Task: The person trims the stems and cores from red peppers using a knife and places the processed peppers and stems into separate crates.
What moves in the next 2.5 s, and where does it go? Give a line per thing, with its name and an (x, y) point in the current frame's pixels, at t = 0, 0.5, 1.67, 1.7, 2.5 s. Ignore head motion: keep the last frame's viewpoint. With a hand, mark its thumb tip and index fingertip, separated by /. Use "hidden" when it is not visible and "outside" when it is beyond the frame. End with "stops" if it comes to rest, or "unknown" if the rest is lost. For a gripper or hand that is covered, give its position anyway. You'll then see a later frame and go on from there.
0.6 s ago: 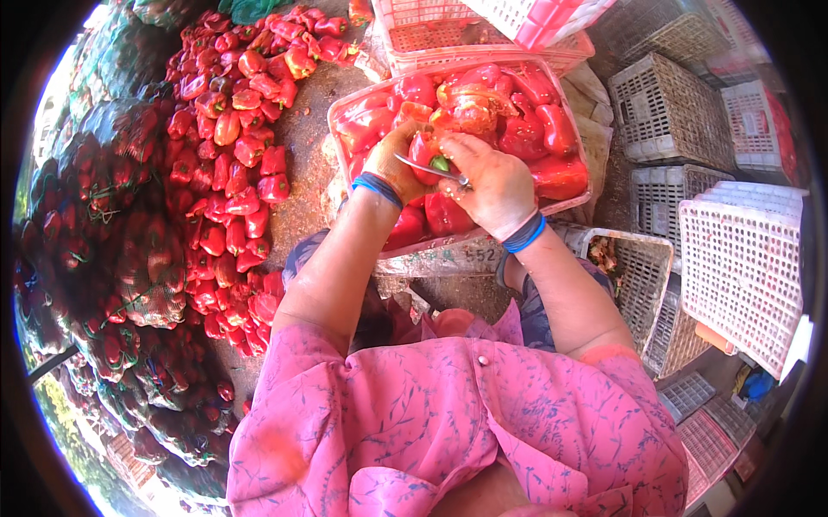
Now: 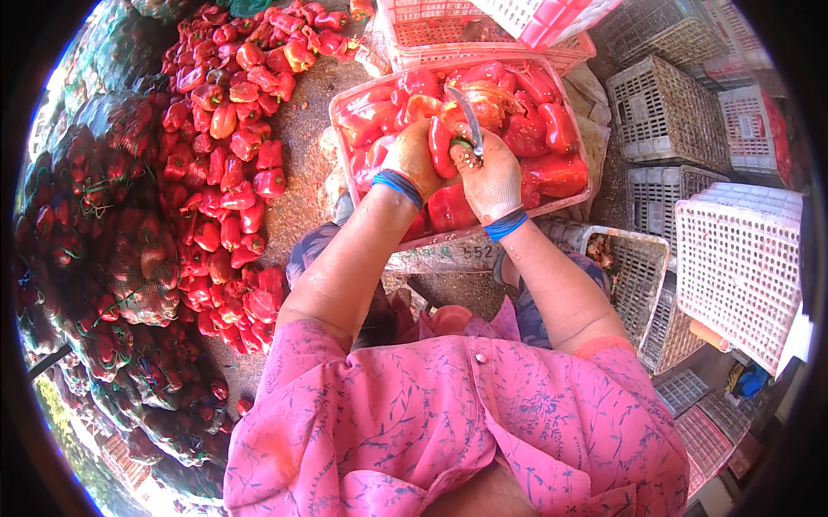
curved metal knife: (471, 123) (490, 108) (530, 106) (532, 106) (512, 99)
red bell pepper: (441, 147) (460, 155) stops
green pepper stem with core: (462, 146) hidden (491, 136) (485, 140) (482, 118)
left hand: (434, 118)/(455, 116) (455, 127)/(467, 125) (456, 129)/(454, 119) (456, 126)/(457, 119) (447, 114)/(457, 115)
right hand: (452, 147)/(460, 133) (475, 130)/(472, 135) (502, 121)/(501, 124) (500, 122)/(499, 125) (496, 120)/(501, 121)

